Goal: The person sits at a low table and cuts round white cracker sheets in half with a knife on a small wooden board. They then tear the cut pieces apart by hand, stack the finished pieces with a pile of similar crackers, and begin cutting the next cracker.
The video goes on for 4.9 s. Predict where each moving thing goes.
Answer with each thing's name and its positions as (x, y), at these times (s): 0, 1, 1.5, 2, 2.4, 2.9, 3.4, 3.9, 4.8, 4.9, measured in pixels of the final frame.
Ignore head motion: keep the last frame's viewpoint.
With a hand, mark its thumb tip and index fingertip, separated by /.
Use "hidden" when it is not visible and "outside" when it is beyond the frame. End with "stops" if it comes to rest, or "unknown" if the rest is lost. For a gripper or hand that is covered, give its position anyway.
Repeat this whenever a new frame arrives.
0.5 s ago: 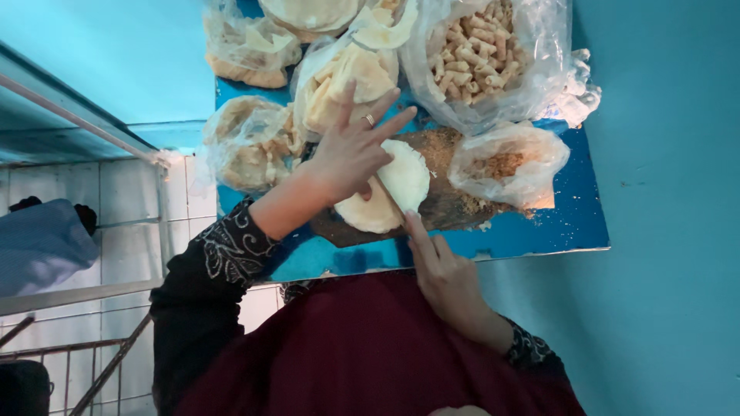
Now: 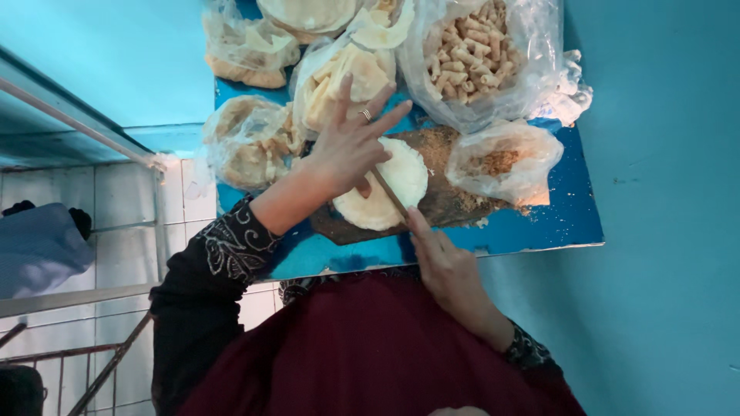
knife with wooden handle: (405, 215) (408, 219) (414, 228) (419, 234) (416, 230) (447, 249) (467, 231) (432, 217) (404, 213) (413, 222)
left hand: (357, 192)/(377, 165) (367, 192)/(384, 166) (365, 196)/(377, 168) (364, 196)/(379, 167) (365, 204)/(387, 168) (367, 213)/(386, 166) (366, 210)/(380, 161) (366, 207)/(356, 176) (367, 206)/(355, 182) (365, 206)/(352, 185)
right hand: (414, 242)/(411, 209) (417, 246)/(415, 214) (425, 258)/(422, 226) (433, 273)/(432, 241) (434, 272)/(432, 241) (486, 292)/(483, 261) (504, 278)/(502, 246) (448, 248)/(447, 218) (417, 246)/(411, 212) (426, 250)/(421, 215)

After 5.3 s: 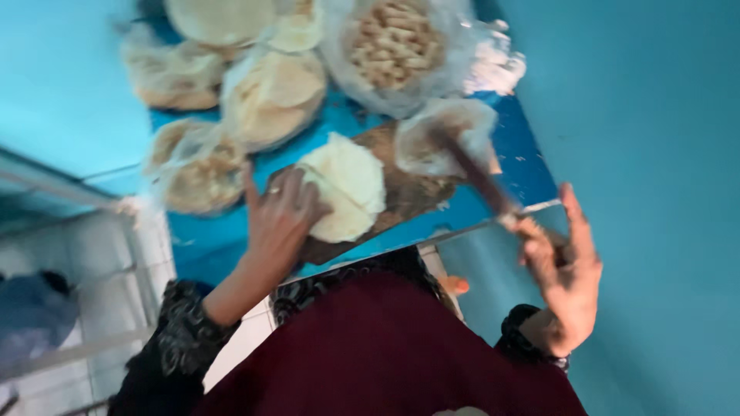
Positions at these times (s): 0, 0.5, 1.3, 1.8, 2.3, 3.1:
knife with wooden handle: (490, 192) (508, 169) (501, 169) stops
left hand: (325, 208)/(308, 190) (318, 211)/(311, 194) (326, 219)/(321, 205) (347, 232)/(331, 221) (321, 195)/(316, 187) (344, 151)/(341, 155)
right hand: (521, 236)/(540, 195) (508, 199)/(527, 177) (496, 197)/(511, 184) (374, 203)/(370, 194) (370, 198)/(373, 193) (378, 168)/(383, 164)

